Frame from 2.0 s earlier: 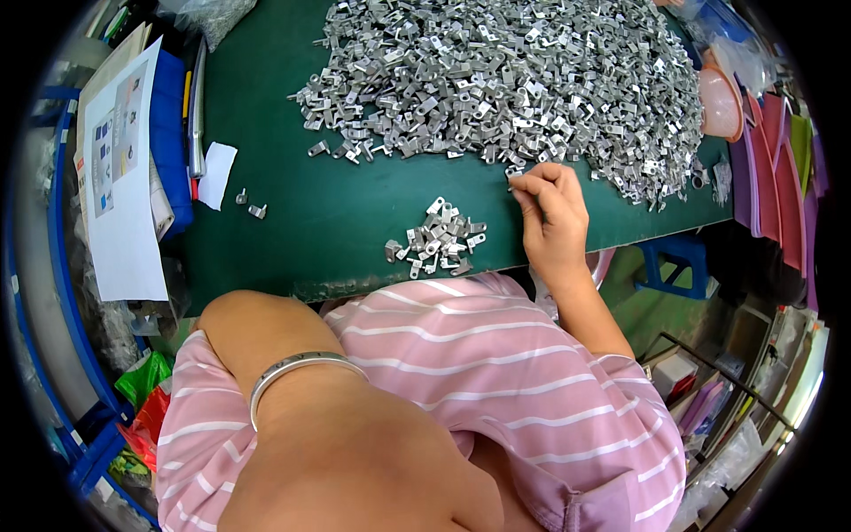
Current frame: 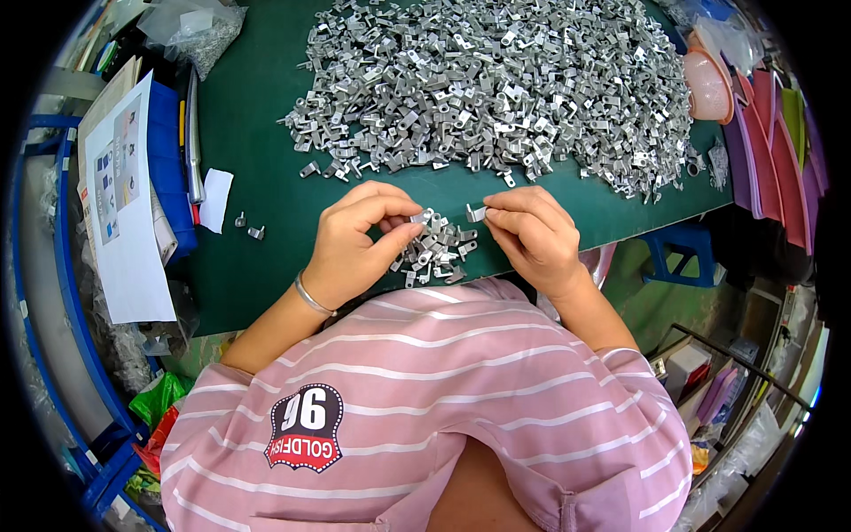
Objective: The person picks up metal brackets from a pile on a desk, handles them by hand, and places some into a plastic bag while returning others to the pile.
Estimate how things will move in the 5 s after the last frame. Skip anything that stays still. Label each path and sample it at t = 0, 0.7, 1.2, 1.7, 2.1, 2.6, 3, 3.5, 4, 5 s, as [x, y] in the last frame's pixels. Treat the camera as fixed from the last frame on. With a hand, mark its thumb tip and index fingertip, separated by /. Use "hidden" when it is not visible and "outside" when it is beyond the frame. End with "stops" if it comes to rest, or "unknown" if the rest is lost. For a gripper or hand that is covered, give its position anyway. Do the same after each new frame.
small metal bracket: [476, 213] [456, 204] [456, 204] [456, 204] hidden hidden hidden hidden hidden hidden
small metal bracket: [508, 177] [504, 178] [493, 211] hidden hidden hidden hidden hidden hidden hidden
small metal bracket: hidden hidden hidden hidden hidden hidden [470, 171] [463, 178] [463, 195] [454, 207]
left hand: [412, 229]/[415, 214] [423, 291]/[451, 252] outside outside [451, 226]/[451, 218] [433, 237]/[435, 226] [421, 230]/[424, 222] [433, 221]/[433, 209] [409, 236]/[411, 231] [392, 170]/[383, 155]
right hand: [487, 220]/[496, 214] [512, 188]/[518, 180] [502, 215]/[497, 215] [491, 198]/[497, 193] [506, 193]/[508, 189] [477, 190]/[487, 178] [484, 181]/[484, 173] [472, 211]/[472, 198] [466, 208]/[465, 188] [467, 194]/[462, 185]

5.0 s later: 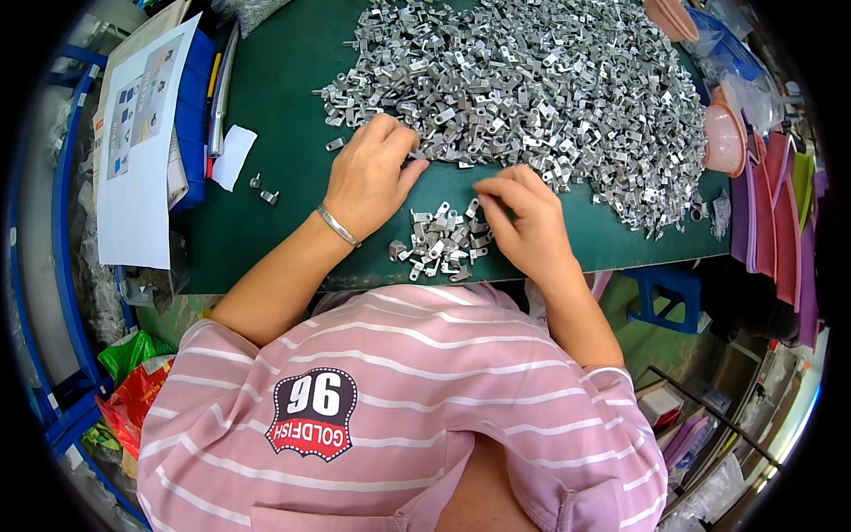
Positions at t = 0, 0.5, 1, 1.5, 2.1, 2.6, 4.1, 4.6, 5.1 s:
small metal bracket: [416, 154] [409, 171] [395, 190] [398, 232] [390, 235] [390, 235] hidden hidden hidden
small metal bracket: hidden [424, 154] [434, 176] [420, 219] [436, 189] [447, 197] [427, 194] hidden hidden
small metal bracket: hidden hidden hidden hidden hidden hidden hidden [394, 123] [416, 186]
left hand: [417, 162]/[413, 145] [397, 172]/[400, 162] [382, 189]/[386, 180] [385, 229]/[393, 226] [403, 160]/[400, 148] [402, 162]/[398, 158] [396, 223]/[402, 207] [374, 159]/[369, 144] [381, 169]/[379, 158]
right hand: [487, 198]/[484, 188] [447, 161]/[440, 149] [446, 171]/[448, 171] [435, 221]/[431, 215] [449, 193]/[445, 182] [466, 196]/[457, 182] [438, 192]/[437, 176] [404, 153]/[405, 150] [430, 182]/[432, 170]

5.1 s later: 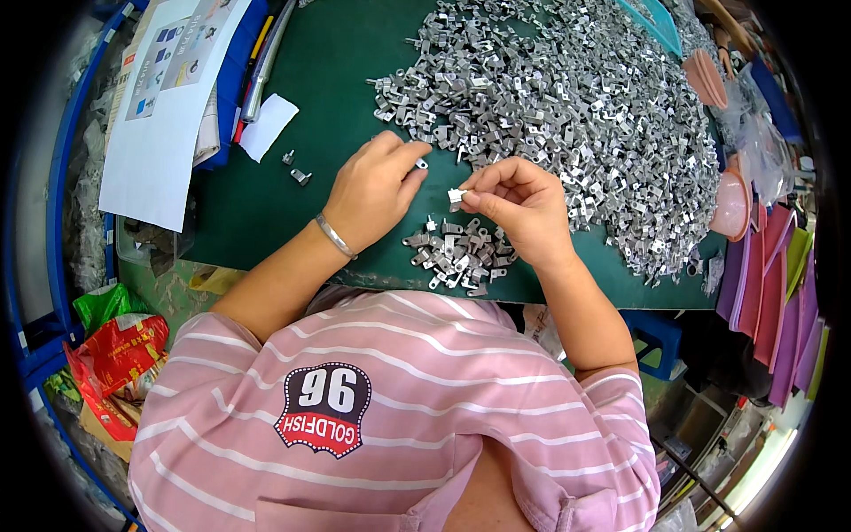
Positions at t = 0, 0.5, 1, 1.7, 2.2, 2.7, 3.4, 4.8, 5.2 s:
small metal bracket: [456, 198] [445, 229] hidden hidden hidden hidden hidden hidden hidden
small metal bracket: [420, 164] [404, 175] [417, 189] [413, 221] hidden hidden hidden hidden hidden
small metal bracket: [381, 138] [381, 138] [381, 138] [410, 158] [432, 174] hidden hidden hidden hidden
small metal bracket: hidden [409, 148] [409, 148] [409, 148] [409, 148] [388, 141] [447, 187] hidden hidden
small metal bracket: hidden hidden hidden hidden hidden hidden hidden [439, 129] [426, 144]
small metal bracket: hidden hidden hidden hidden hidden hidden hidden [528, 131] [528, 165]
left hand: [418, 173]/[419, 162] [398, 180]/[398, 163] [407, 202]/[414, 177] [405, 163]/[407, 148] [420, 188]/[422, 180] [392, 148]/[383, 136] [437, 200]/[437, 181] [430, 136]/[437, 117] [421, 150]/[428, 139]
right hand: [470, 198]/[475, 186] [455, 223]/[453, 221] [452, 200]/[455, 194] [467, 204]/[471, 194] [442, 196]/[440, 175] [457, 184]/[459, 178] [484, 185]/[473, 181] [534, 138]/[536, 124] [541, 161]/[527, 153]

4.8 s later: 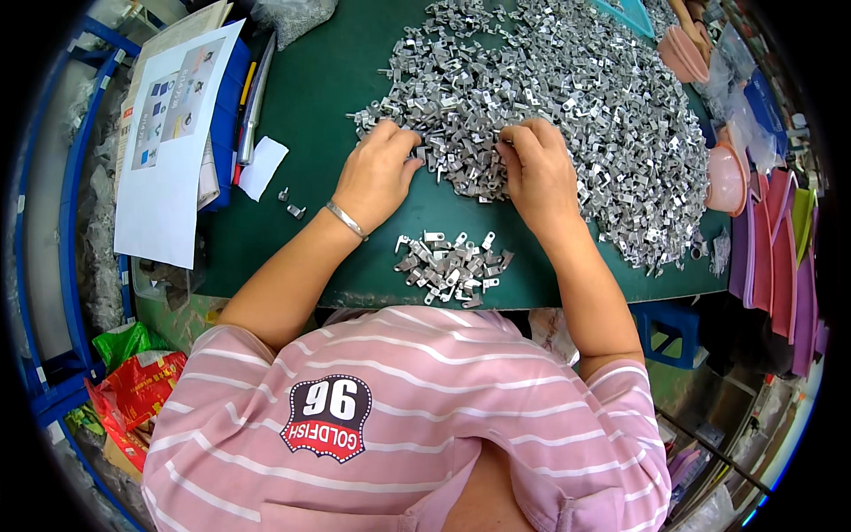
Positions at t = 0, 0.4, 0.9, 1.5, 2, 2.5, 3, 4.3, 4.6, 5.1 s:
small metal bracket: [419, 152] [408, 168] [455, 209] hidden hidden hidden hidden hidden hidden hidden
small metal bracket: [501, 141] [504, 174] [482, 209] hidden hidden hidden hidden hidden hidden hidden
small metal bracket: hidden hidden hidden [501, 147] [501, 177] [479, 198] [519, 246] hidden hidden hidden
small metal bracket: hidden hidden hidden hidden [437, 154] [467, 199] [457, 203] hidden hidden hidden
small metal bracket: hidden hidden hidden hidden hidden hidden hidden [476, 253] [493, 245] [505, 244]
left hand: [411, 160]/[415, 141] [404, 174]/[408, 163] [438, 206]/[447, 199] [423, 183]/[431, 168] [432, 158]/[434, 144] [458, 201]/[465, 183] [450, 206]/[458, 190] [457, 248]/[467, 238] [449, 235]/[455, 229] [461, 239]/[469, 235]
right hand: [508, 147]/[508, 133] [515, 168]/[502, 162] [503, 202]/[486, 196] [498, 158]/[502, 148] [512, 173]/[504, 170] [500, 194]/[490, 190] [538, 220]/[536, 212] [490, 257]/[489, 252] [505, 248]/[501, 242] [517, 244]/[513, 236]

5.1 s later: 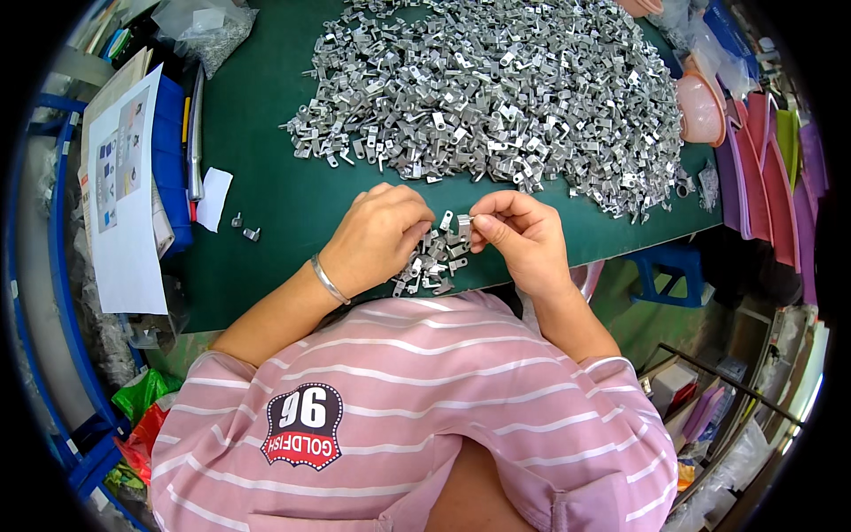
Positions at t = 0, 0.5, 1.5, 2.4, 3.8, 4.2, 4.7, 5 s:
small metal bracket: [464, 222] [540, 42] hidden hidden hidden hidden hidden hidden
small metal bracket: hidden hidden [494, 195] [455, 237] hidden hidden hidden hidden
small metal bracket: hidden hidden hidden hidden hidden [424, 185] [436, 198] [431, 205]
small metal bracket: hidden hidden hidden hidden hidden [474, 191] [458, 204] [461, 213]
left hand: [420, 225]/[426, 219] [414, 230]/[417, 219] [428, 184]/[437, 166] [426, 174]/[430, 165] [425, 173]/[428, 166] [411, 180]/[422, 168] [417, 194]/[421, 185] [418, 208]/[418, 186]
right hand: [477, 220]/[471, 211] [555, 32]/[539, 29] [505, 187]/[501, 181] [472, 227]/[467, 215] [472, 172]/[477, 161] [469, 201]/[480, 185] [473, 201]/[468, 191] [475, 210]/[471, 198]

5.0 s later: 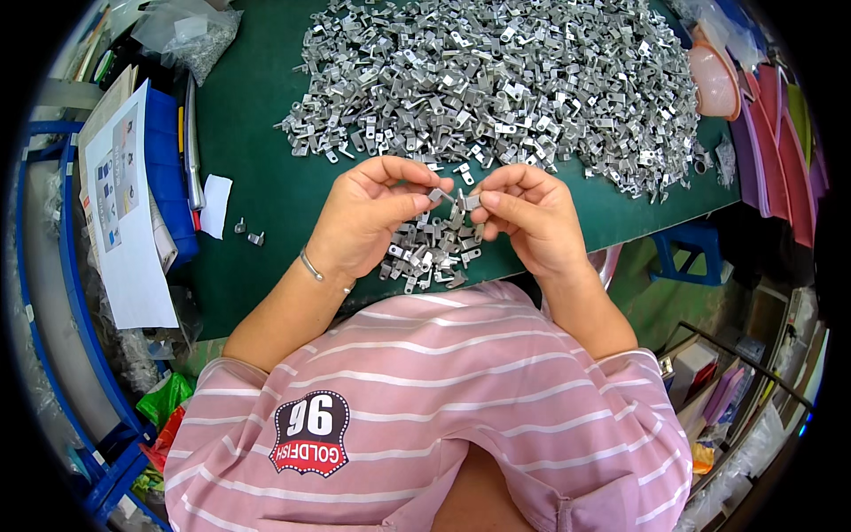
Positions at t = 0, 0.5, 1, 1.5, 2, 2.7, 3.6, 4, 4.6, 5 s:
small metal bracket: [464, 172] [465, 171] [468, 199] hidden hidden hidden hidden hidden hidden hidden
small metal bracket: hidden hidden hidden hidden hidden [411, 188] [422, 202] [429, 207] [519, 18] hidden
small metal bracket: hidden hidden hidden hidden [453, 180] [457, 170] [449, 204] [460, 198] [476, 188] hidden
left hand: [423, 200]/[423, 177] [416, 217]/[420, 195] [422, 241]/[431, 234] [408, 194]/[408, 179] [408, 181]/[413, 167] [397, 182]/[399, 172] [404, 195]/[403, 185] [407, 200]/[403, 189] [372, 190]/[371, 180] [437, 197]/[444, 182]
right hand: [485, 198]/[480, 186] [470, 188]/[480, 187] [479, 208]/[473, 206] [445, 181]/[437, 170] [464, 192]/[461, 184] [465, 187]/[465, 172] [460, 207]/[453, 197] [433, 216]/[430, 198] [532, 18]/[522, 8] [488, 196]/[479, 184]

